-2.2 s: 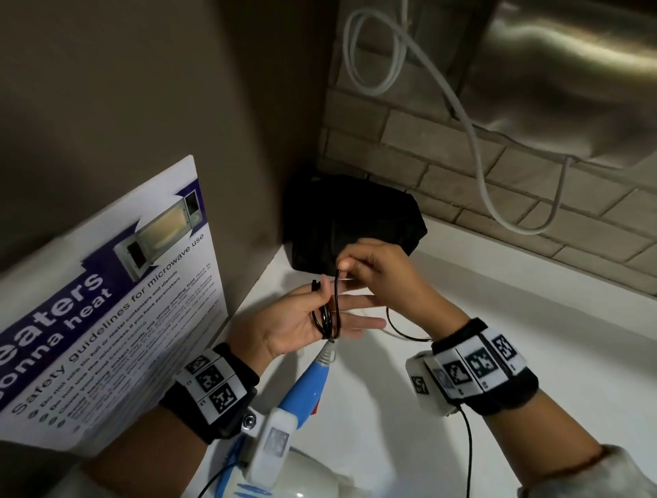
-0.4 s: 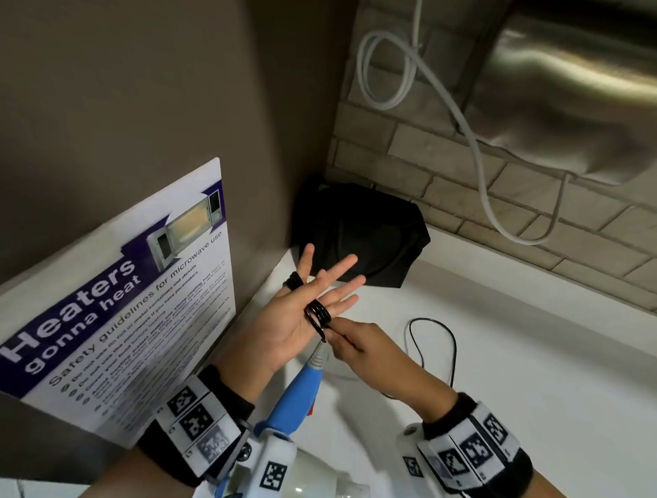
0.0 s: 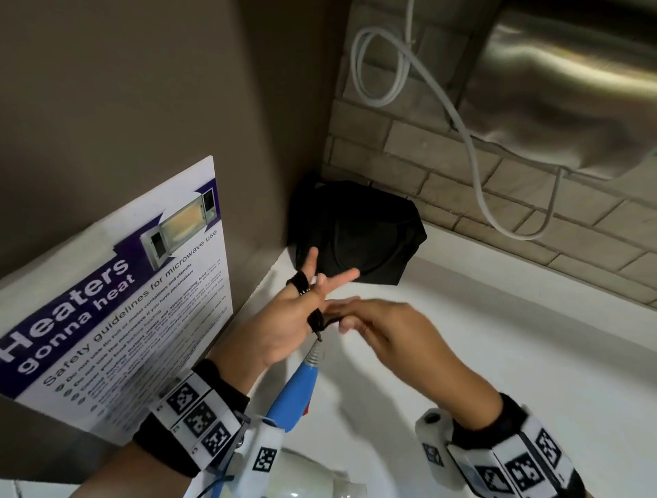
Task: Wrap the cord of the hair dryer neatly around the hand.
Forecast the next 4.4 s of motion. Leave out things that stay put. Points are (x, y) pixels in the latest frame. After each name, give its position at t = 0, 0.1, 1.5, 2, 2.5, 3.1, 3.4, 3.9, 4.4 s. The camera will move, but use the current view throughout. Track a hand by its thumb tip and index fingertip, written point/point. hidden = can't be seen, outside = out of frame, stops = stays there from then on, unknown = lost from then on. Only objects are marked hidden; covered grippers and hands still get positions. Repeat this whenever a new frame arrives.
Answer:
white and blue hair dryer: (296, 467) (291, 470) (286, 429) (290, 443) (291, 447) (289, 445) (279, 447) (274, 439) (273, 430)
black power cord with plug: (313, 313) (324, 311) (312, 309) (325, 335) (320, 332) (325, 325) (325, 325) (312, 312) (300, 311)
left hand: (325, 274)/(317, 245) (339, 285)/(343, 259) (335, 299)/(337, 259) (358, 323)/(385, 352) (344, 300)/(355, 329) (338, 293)/(340, 317) (318, 290)/(323, 313) (297, 277)/(311, 296) (301, 286)/(311, 275)
right hand: (342, 320)/(336, 328) (347, 298)/(347, 303) (340, 335)/(337, 335) (339, 292)/(339, 304) (342, 288)/(320, 311) (337, 306)/(331, 307) (339, 301)/(329, 301) (331, 346)/(322, 354) (330, 367)/(321, 371)

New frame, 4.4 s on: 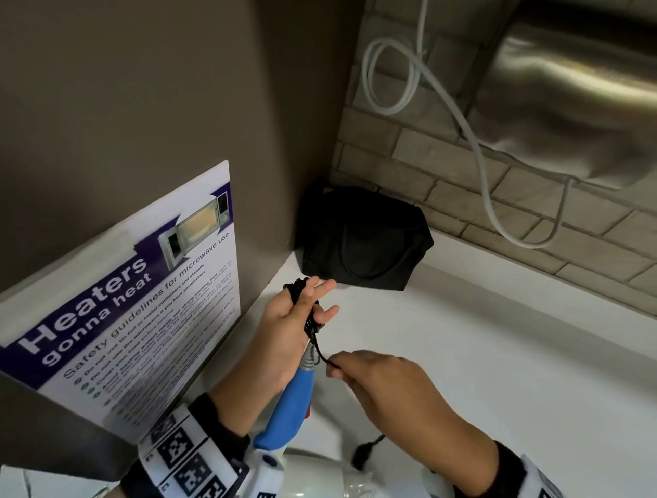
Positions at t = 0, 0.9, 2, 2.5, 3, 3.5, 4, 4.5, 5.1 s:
white and blue hair dryer: (279, 431) (273, 451) (268, 449) (267, 446) (270, 443) (272, 444) (276, 444) stops
black power cord with plug: (308, 313) (329, 331) (325, 335) (319, 328) (323, 332) (329, 331) (335, 330) (338, 330) (340, 324)
left hand: (309, 289)/(319, 278) (321, 297)/(352, 326) (311, 299)/(312, 322) (300, 289)/(300, 315) (307, 293)/(313, 322) (314, 285)/(305, 328) (313, 288)/(309, 325) (318, 296)/(325, 324) (309, 297)/(324, 318)
right hand: (337, 370)/(327, 373) (344, 288)/(351, 309) (338, 309)/(324, 328) (344, 323)/(323, 334) (337, 303)/(327, 323) (340, 319)/(324, 333) (366, 316)/(353, 324) (357, 303)/(345, 308) (364, 295)/(352, 304)

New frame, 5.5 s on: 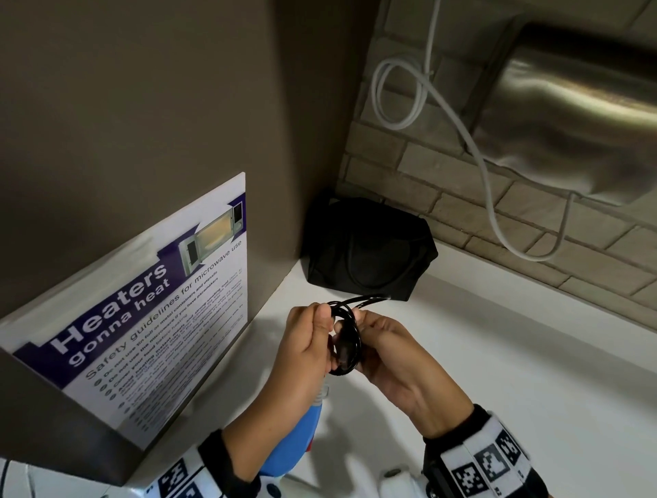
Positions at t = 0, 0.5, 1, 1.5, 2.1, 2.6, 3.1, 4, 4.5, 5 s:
white and blue hair dryer: (288, 452) (286, 449) (286, 437) (289, 432) (293, 427) (299, 429) (282, 423) (287, 440) stops
black power cord with plug: (345, 337) (337, 327) (338, 319) (331, 317) (336, 326) (343, 331) (317, 319) (336, 334) (339, 331) (342, 334)
left hand: (320, 304)/(332, 325) (318, 305)/(333, 322) (319, 295)/(337, 313) (318, 301)/(336, 308) (322, 298)/(331, 318) (325, 297)/(345, 312) (296, 285)/(310, 307) (313, 301)/(324, 310) (314, 296)/(325, 312) (324, 305)/(343, 317)
right hand: (346, 325)/(332, 332) (337, 333)/(330, 333) (341, 313)/(368, 258) (342, 314)/(337, 301) (373, 318)/(364, 325) (357, 345)/(355, 339) (371, 360)/(378, 379) (362, 327)/(344, 323) (354, 332)/(341, 326) (341, 342)/(334, 317)

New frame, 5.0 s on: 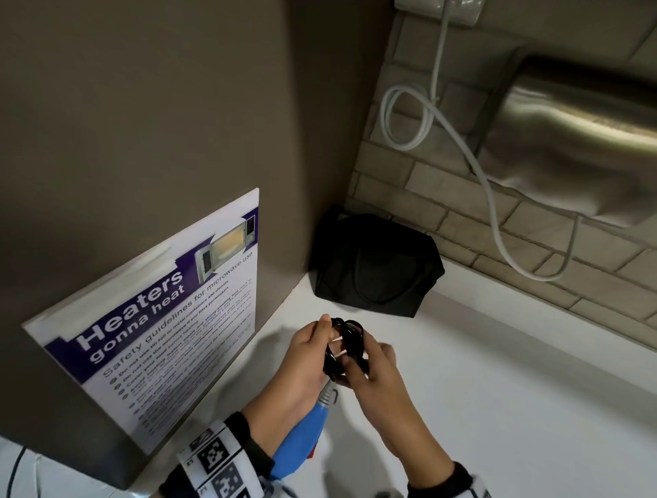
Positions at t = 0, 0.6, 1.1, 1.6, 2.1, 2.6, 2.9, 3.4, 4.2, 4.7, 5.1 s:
white and blue hair dryer: (294, 452) (286, 437) (294, 445) (289, 441) (292, 447) (298, 449) stops
black power cord with plug: (347, 347) (327, 339) (341, 342) (330, 344) (342, 347) (356, 351) (352, 351) (359, 356) (366, 343) (354, 356) (351, 347)
left hand: (329, 317)/(348, 330) (313, 305)/(328, 319) (359, 314)/(353, 323) (341, 306)/(347, 320) (352, 308)/(356, 328) (356, 318)/(343, 317) (346, 318)/(350, 327) (351, 326)/(361, 332) (350, 331)/(370, 318) (345, 325)/(369, 316) (375, 355)/(369, 321)
right hand: (346, 355)/(339, 329) (352, 417)/(334, 390) (339, 377)/(334, 391) (349, 390)/(342, 399) (333, 373)/(351, 334) (357, 358)/(352, 342) (359, 353)/(346, 337) (374, 350)/(364, 332) (377, 337)/(378, 319) (345, 353)/(352, 335) (351, 339)/(369, 333)

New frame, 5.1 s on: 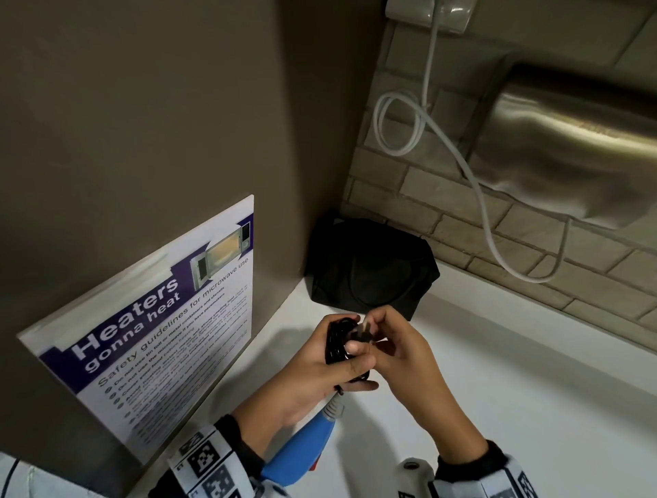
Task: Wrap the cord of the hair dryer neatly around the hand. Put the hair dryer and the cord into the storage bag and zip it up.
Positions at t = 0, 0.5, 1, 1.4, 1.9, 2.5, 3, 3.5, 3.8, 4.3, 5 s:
white and blue hair dryer: (294, 460) (293, 460) (290, 456) (294, 454) (283, 474) (367, 475) (391, 476) (384, 477) stops
black power cord with plug: (347, 351) (350, 345) (336, 339) (346, 335) (380, 334) (423, 382) (417, 391) (416, 391) (412, 395) stops
black storage bag with handles: (372, 266) (372, 266) (372, 266) (372, 266) (372, 266) (372, 266) (372, 266) (372, 266) (370, 267) (359, 276) (310, 375)
left hand: (371, 359)/(365, 325) (368, 362)/(376, 323) (327, 327)/(343, 320) (333, 324)/(346, 306) (325, 455)/(338, 417) (376, 428)/(374, 420) (395, 428)/(387, 418) (370, 407)/(364, 394) (340, 393)/(338, 382) (310, 370)/(316, 357) (308, 344)/(322, 329)
right hand: (347, 344)/(365, 337) (353, 331)/(374, 322) (405, 325)/(402, 324) (337, 365)/(335, 346) (389, 337)/(381, 337) (423, 386)/(441, 376) (417, 407)/(426, 396) (412, 370)/(412, 372) (414, 310)/(427, 277) (412, 281)/(413, 271) (375, 338)/(372, 332)

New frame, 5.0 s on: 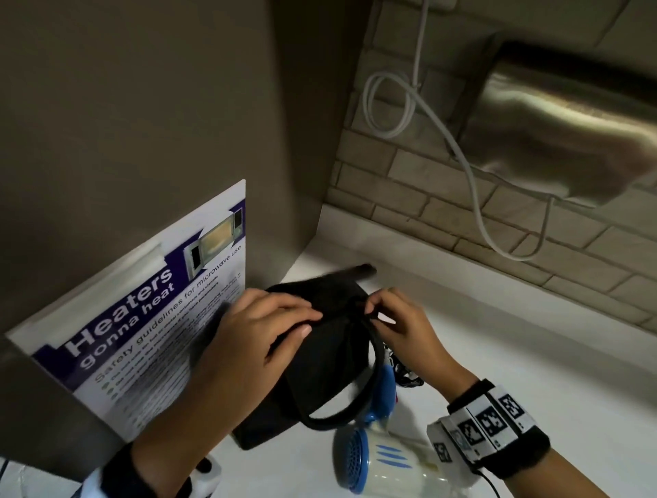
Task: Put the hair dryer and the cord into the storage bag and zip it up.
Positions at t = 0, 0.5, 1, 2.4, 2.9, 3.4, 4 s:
black storage bag with handles: (311, 359) (300, 371) (299, 373) (295, 366) (303, 352) (306, 332) (310, 332)
left hand: (308, 330)/(321, 314) (282, 333)/(286, 312) (266, 330)/(267, 325) (272, 322)/(272, 318) (266, 321)/(252, 354) (280, 327)/(273, 349) (279, 321)/(255, 345)
right hand: (370, 320)/(367, 315) (361, 301)/(345, 310) (363, 333)/(367, 342) (326, 302)/(322, 302) (335, 303)/(329, 305) (270, 364)/(265, 378) (269, 429)/(252, 437)

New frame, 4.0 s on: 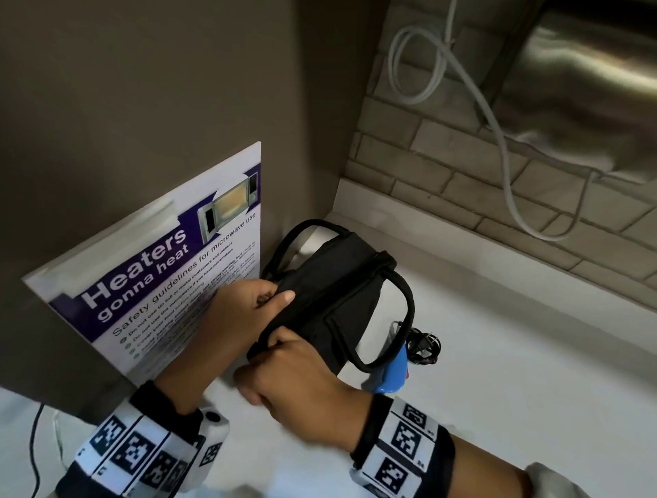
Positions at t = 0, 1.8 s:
white and blue hair dryer: (390, 378) (414, 390)
black power cord with plug: (423, 347) (451, 325)
left hand: (292, 291)/(268, 314) (413, 437)/(423, 339)
right hand: (280, 393)/(264, 399) (444, 326)/(451, 312)

